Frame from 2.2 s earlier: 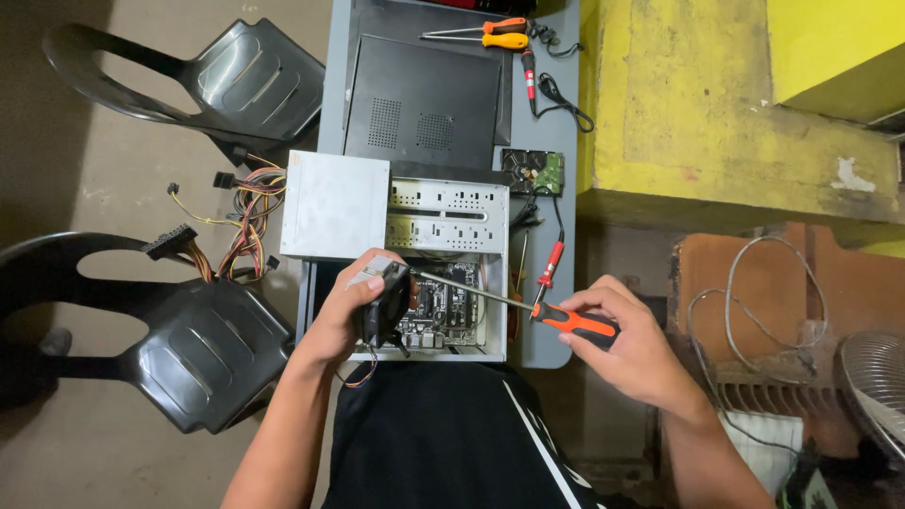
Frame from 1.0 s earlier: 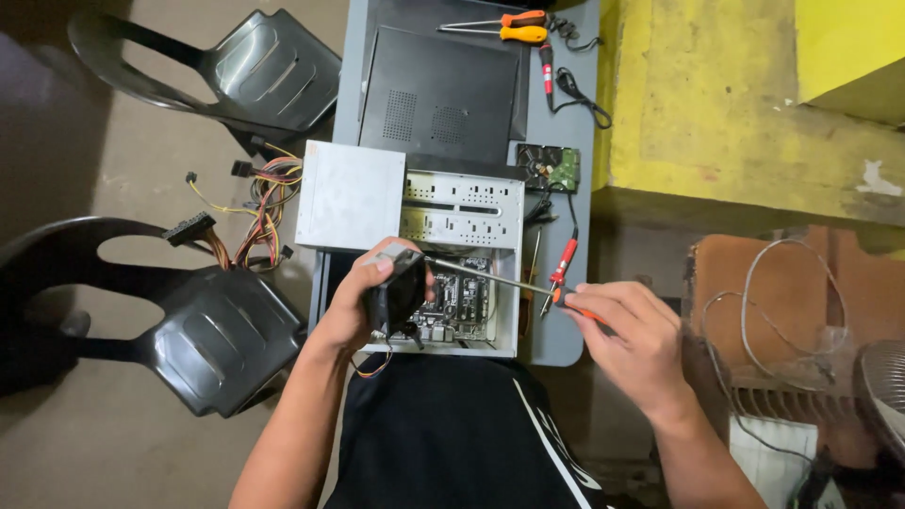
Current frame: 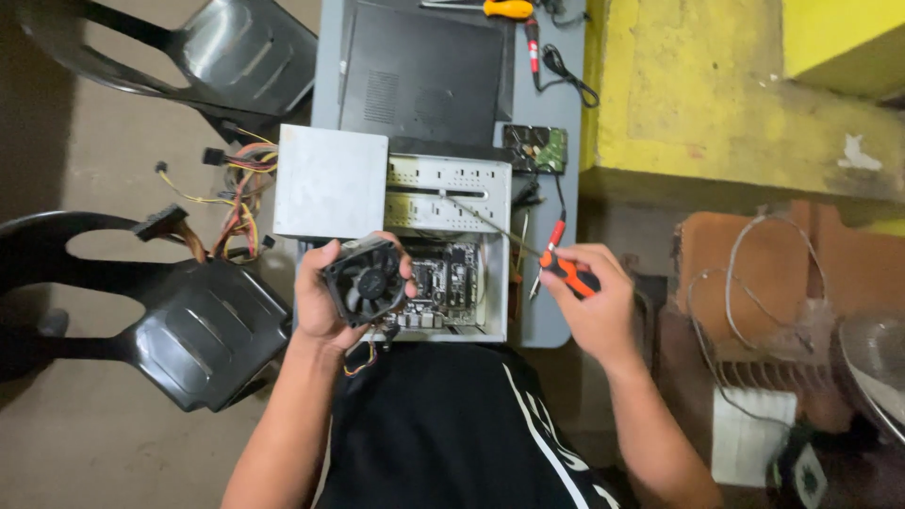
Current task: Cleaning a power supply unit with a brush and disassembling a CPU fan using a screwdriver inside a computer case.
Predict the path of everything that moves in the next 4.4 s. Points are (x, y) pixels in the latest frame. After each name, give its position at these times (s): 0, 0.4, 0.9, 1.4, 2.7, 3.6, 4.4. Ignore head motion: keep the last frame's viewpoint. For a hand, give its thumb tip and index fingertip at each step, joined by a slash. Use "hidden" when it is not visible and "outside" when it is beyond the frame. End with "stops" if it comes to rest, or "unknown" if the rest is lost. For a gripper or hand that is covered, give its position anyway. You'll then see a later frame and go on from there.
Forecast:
black CPU fan with heatsink: (366, 283) (368, 292) (373, 298) (384, 294) (375, 268) (394, 273) (384, 266)
long orange and black screwdriver: (534, 253) (563, 209) (532, 214) (538, 218) (522, 302) (539, 306) (527, 315)
left hand: (332, 248)/(397, 248) (335, 258)/(397, 258) (342, 265)/(400, 263) (357, 261)/(411, 261) (374, 242)/(400, 230) (415, 266)/(415, 253) (400, 252)/(401, 242)
right hand: (544, 273)/(560, 254) (559, 228)/(574, 219) (530, 232)/(543, 225) (535, 236)/(546, 227) (563, 321)/(559, 302) (570, 318)/(561, 305) (587, 320)/(542, 318)

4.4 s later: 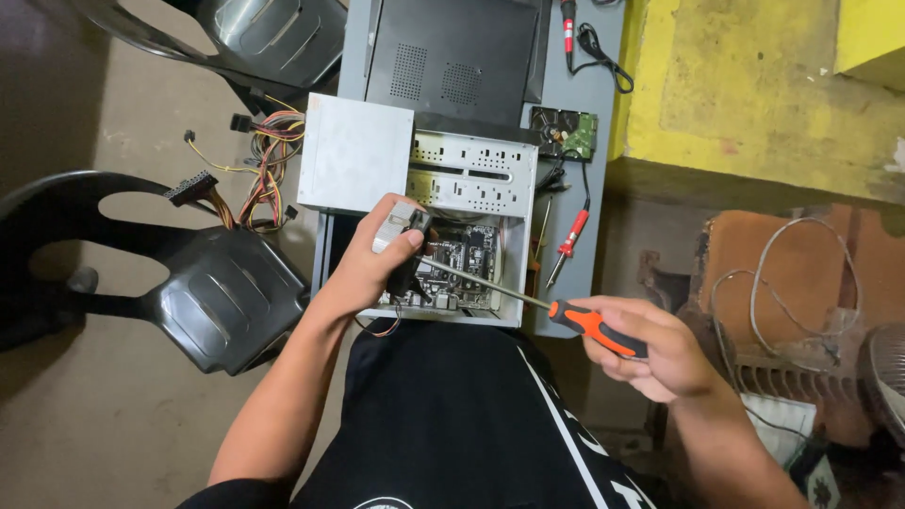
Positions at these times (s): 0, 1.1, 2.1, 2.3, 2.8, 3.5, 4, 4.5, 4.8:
black CPU fan with heatsink: (403, 245) (392, 251) (380, 239) (390, 241) (376, 236) (383, 237) stops
long orange and black screwdriver: (544, 305) (526, 319) (535, 292) (546, 285) (534, 292) (538, 290) (535, 293) (541, 287) (545, 284)
left hand: (420, 231)/(421, 222) (408, 246)/(413, 226) (394, 231)/(399, 214) (400, 231)/(409, 213) (391, 226)/(396, 207) (398, 227)/(404, 207) (392, 225)/(400, 207) (398, 225)/(404, 207) (404, 226)/(410, 204)
right hand: (606, 314)/(559, 309) (587, 312)/(535, 330) (599, 312)/(591, 284) (610, 298)/(617, 294) (591, 327)/(598, 278) (579, 319)/(582, 286) (575, 327)/(573, 283) (583, 314)/(587, 276) (589, 308)/(598, 271)

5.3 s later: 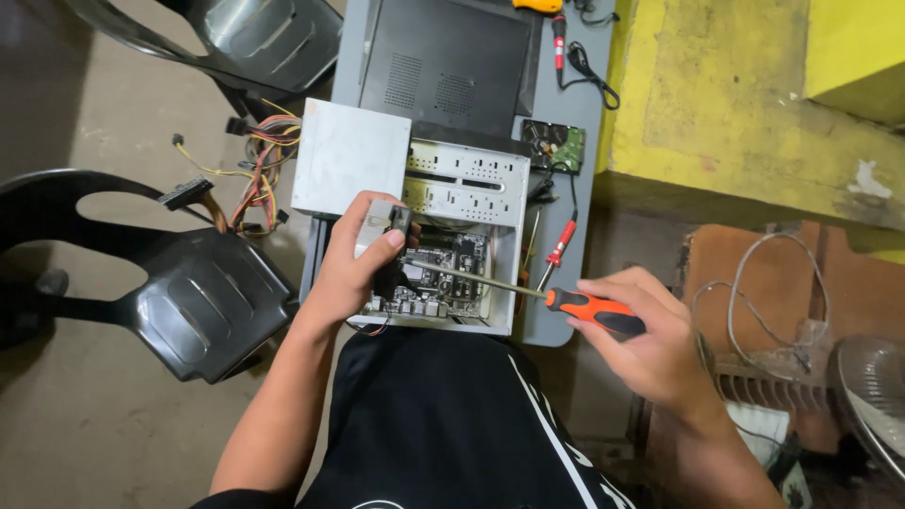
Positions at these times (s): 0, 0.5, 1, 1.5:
left hand: (403, 235)/(408, 213) (406, 224)/(407, 206) (398, 220)/(401, 204) (392, 219)/(399, 204)
right hand: (576, 315)/(580, 282) (574, 303)/(587, 267) (570, 308)/(582, 262) (569, 299)/(580, 279)

